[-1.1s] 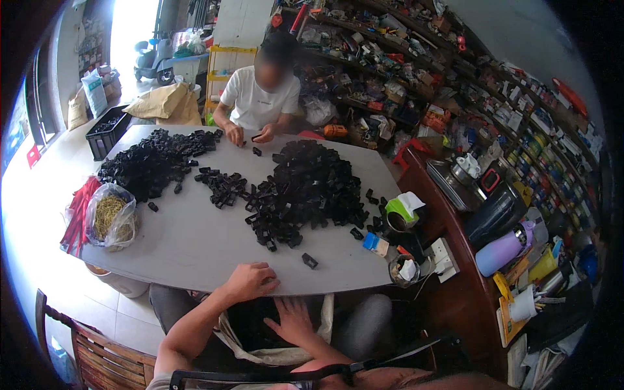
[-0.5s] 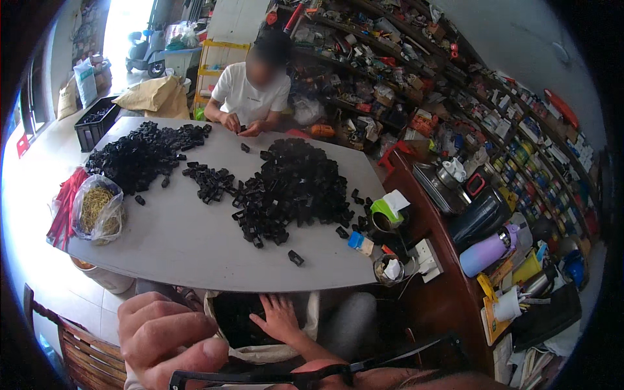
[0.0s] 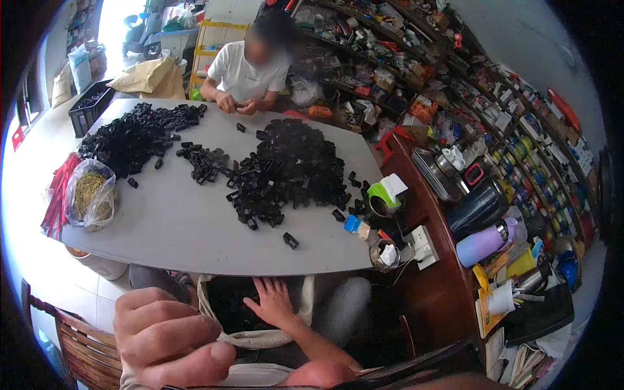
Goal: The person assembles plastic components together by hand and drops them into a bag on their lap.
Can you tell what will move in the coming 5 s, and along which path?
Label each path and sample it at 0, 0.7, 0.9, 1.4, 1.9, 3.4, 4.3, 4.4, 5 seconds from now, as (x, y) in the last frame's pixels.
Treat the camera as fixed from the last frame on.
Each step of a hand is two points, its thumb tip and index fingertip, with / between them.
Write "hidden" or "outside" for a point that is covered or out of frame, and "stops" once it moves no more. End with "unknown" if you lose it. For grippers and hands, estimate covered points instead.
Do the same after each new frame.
left hand: (233, 341)/(238, 330) (245, 250)/(243, 238) (245, 252)/(243, 242) (248, 253)/(247, 243) (337, 341)/(372, 327) (276, 366)/(297, 351) (299, 346)/(317, 332) (300, 344)/(320, 329) (325, 363)/(362, 333)

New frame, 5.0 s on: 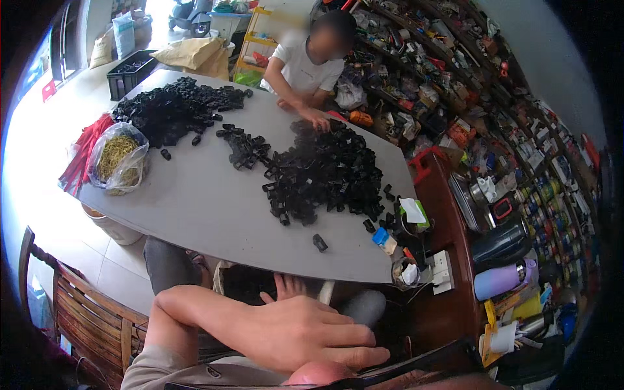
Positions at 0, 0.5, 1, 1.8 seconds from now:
left hand: (337, 373)/(383, 349) (303, 386)/(347, 365) (340, 383)/(384, 357) (285, 379)/(347, 373)

